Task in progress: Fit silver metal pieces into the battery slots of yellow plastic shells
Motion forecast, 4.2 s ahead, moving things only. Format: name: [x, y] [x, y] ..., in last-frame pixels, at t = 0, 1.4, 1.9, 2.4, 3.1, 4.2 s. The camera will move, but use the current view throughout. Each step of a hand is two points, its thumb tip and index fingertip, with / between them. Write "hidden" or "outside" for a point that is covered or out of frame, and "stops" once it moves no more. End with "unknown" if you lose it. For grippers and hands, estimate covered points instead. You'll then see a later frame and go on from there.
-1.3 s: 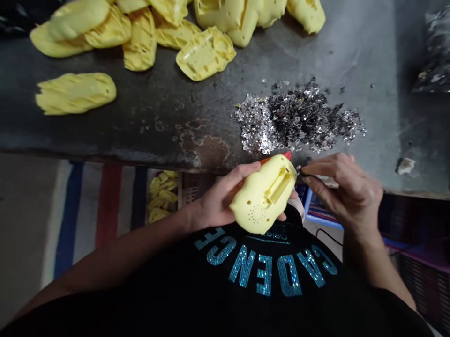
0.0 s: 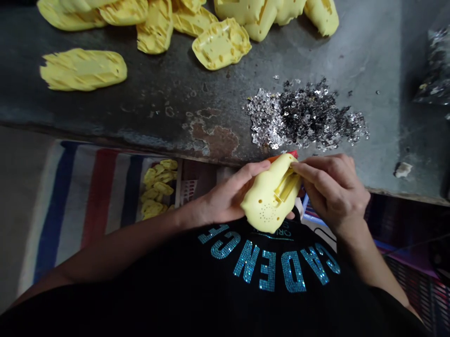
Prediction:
yellow plastic shell: [272, 194] [255, 204] [252, 166] [261, 170] [270, 183] [272, 187]
small silver metal piece: hidden hidden hidden [311, 161] [289, 176] hidden
right hand: [303, 175]/[289, 166] [275, 200]/[270, 191] [317, 154]/[314, 157] [322, 159]/[317, 159] [291, 181]/[289, 181] [299, 178]/[292, 177]

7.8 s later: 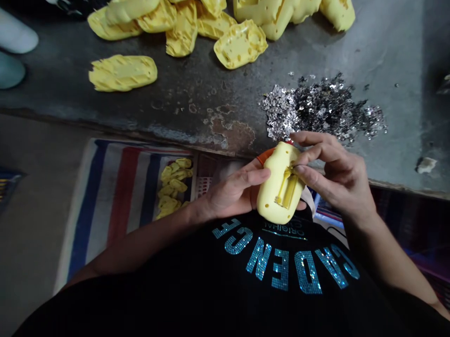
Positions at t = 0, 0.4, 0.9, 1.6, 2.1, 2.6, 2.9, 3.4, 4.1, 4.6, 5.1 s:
yellow plastic shell: [281, 183] [284, 184] [282, 181] [243, 170] [184, 165] hidden hidden hidden hidden hidden hidden
yellow plastic shell: [240, 44] [240, 44] [240, 44] [240, 44] [240, 44] [240, 38] [218, 111] [276, 171] [290, 190] [283, 182] [284, 188]
small silver metal piece: hidden hidden hidden hidden hidden hidden hidden hidden [341, 150] [312, 155] [306, 160]
left hand: [275, 167]/[295, 156] [277, 174]/[289, 153] [270, 167]/[290, 157] [232, 178]/[246, 166] [161, 173]/[181, 168] [147, 183]/[148, 174] [173, 154]/[177, 109] [275, 142]/[296, 162] [277, 161]/[305, 166] [288, 145]/[308, 166] [292, 149]/[310, 159]
right hand: [293, 169]/[297, 171] [295, 169]/[299, 176] [301, 170]/[295, 169] [251, 162]/[244, 132] [190, 151]/[174, 123] [233, 51]/[235, 54] [237, 72]/[242, 92] [358, 148]/[352, 148] [351, 155]/[346, 152] [314, 164]/[314, 163] [310, 168]/[306, 167]

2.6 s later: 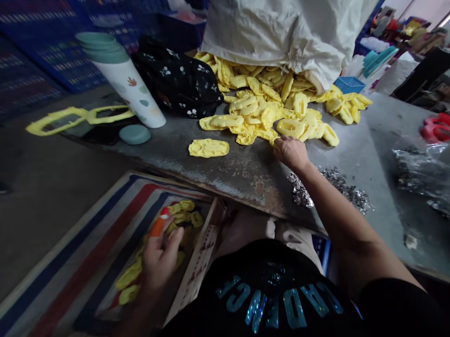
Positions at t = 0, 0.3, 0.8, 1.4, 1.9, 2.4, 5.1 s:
yellow plastic shell: [280, 142] [286, 190] [309, 229] [320, 246] [313, 239] [312, 244] [288, 210]
small silver metal piece: hidden hidden hidden [345, 218] [330, 220] [327, 223] hidden
left hand: [188, 225]/[182, 216] [249, 208]/[250, 179] [305, 208]/[317, 223] [307, 221]/[324, 228] [313, 211]/[327, 228] [317, 214]/[327, 223] [296, 218]/[283, 182]
right hand: [274, 147]/[273, 147] [301, 176]/[293, 179] [358, 218]/[353, 217] [354, 223]/[349, 220] [332, 227]/[333, 227] [329, 230]/[328, 229] [314, 204]/[310, 190]

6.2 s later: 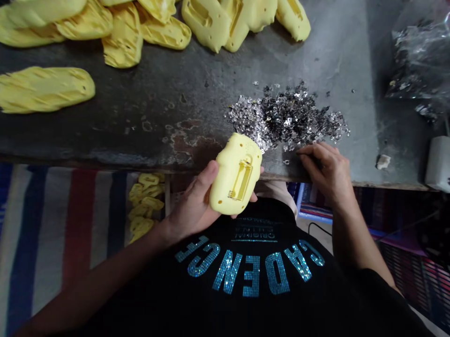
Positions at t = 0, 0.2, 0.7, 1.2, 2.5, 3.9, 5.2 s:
yellow plastic shell: [236, 174] [238, 173] [247, 182] [250, 187] [261, 183] [205, 173] [227, 174]
small silver metal piece: [286, 162] [287, 165] [266, 175] hidden hidden hidden hidden
left hand: [217, 156]/[253, 159] [222, 155]/[255, 157] [235, 162]/[268, 165] [236, 164]/[268, 168] [253, 214]/[259, 186] [181, 175]/[212, 151] [215, 177]/[235, 152]
right hand: [301, 156]/[296, 158] [291, 164]/[290, 162] [272, 178]/[269, 179] [268, 182]/[255, 183] [263, 185]/[268, 148] [243, 143]/[245, 148] [286, 166]/[280, 164]

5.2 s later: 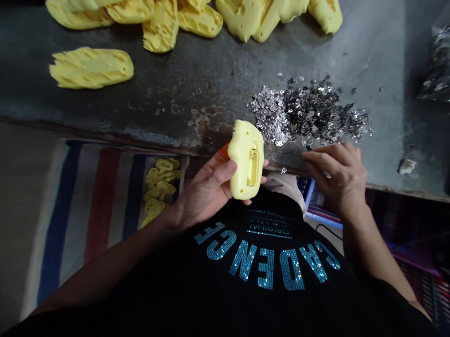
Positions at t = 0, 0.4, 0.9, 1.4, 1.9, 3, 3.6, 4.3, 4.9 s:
yellow plastic shell: [246, 160] [246, 163] [260, 186] [262, 183] [262, 180] [248, 171] [180, 161] hidden hidden
yellow plastic shell: [91, 68] [91, 68] [91, 68] [91, 68] [91, 68] [91, 68] [91, 68] [105, 70] [243, 176]
small silver metal piece: [283, 170] [282, 170] [270, 170] [271, 167] [270, 165] hidden hidden hidden hidden
left hand: [238, 159]/[254, 141] [236, 162]/[256, 143] [242, 162]/[275, 170] [247, 165]/[278, 159] [244, 163]/[276, 156] [247, 206]/[246, 177] [202, 198]/[167, 163] [132, 97]/[120, 66] [240, 155]/[262, 163]
right hand: [303, 160]/[297, 158] [287, 169]/[285, 170] [267, 173]/[272, 171] [277, 168]/[278, 168] [279, 164]/[280, 167] [254, 173]/[262, 138] [197, 168]/[178, 124] [242, 179]/[217, 185] [331, 148]/[327, 146]

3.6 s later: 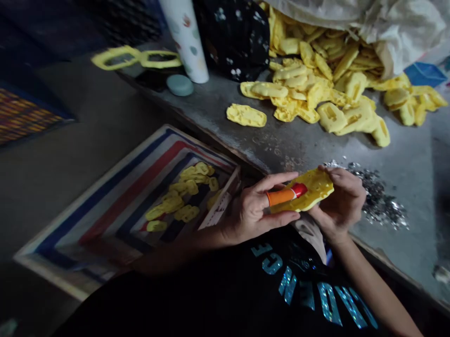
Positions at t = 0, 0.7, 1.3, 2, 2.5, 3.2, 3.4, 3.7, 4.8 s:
yellow plastic shell: [246, 116] [251, 119] [316, 214] [324, 218] [329, 230] [330, 233] [334, 233] [332, 233] [350, 234]
left hand: [296, 219]/[304, 192] [253, 134]/[256, 118] [318, 199]/[324, 211] [330, 195]/[336, 213] [338, 207]/[342, 213] [342, 208]/[345, 220] [343, 208]/[351, 231] [340, 207]/[350, 226] [358, 245]/[348, 228]
right hand: [305, 199]/[329, 179] [319, 218]/[313, 215] [371, 222]/[368, 219] [361, 226]/[360, 223] [359, 227]/[361, 226] [352, 230]/[352, 224] [357, 232]/[359, 224] [354, 233]/[353, 224] [345, 235]/[352, 225]

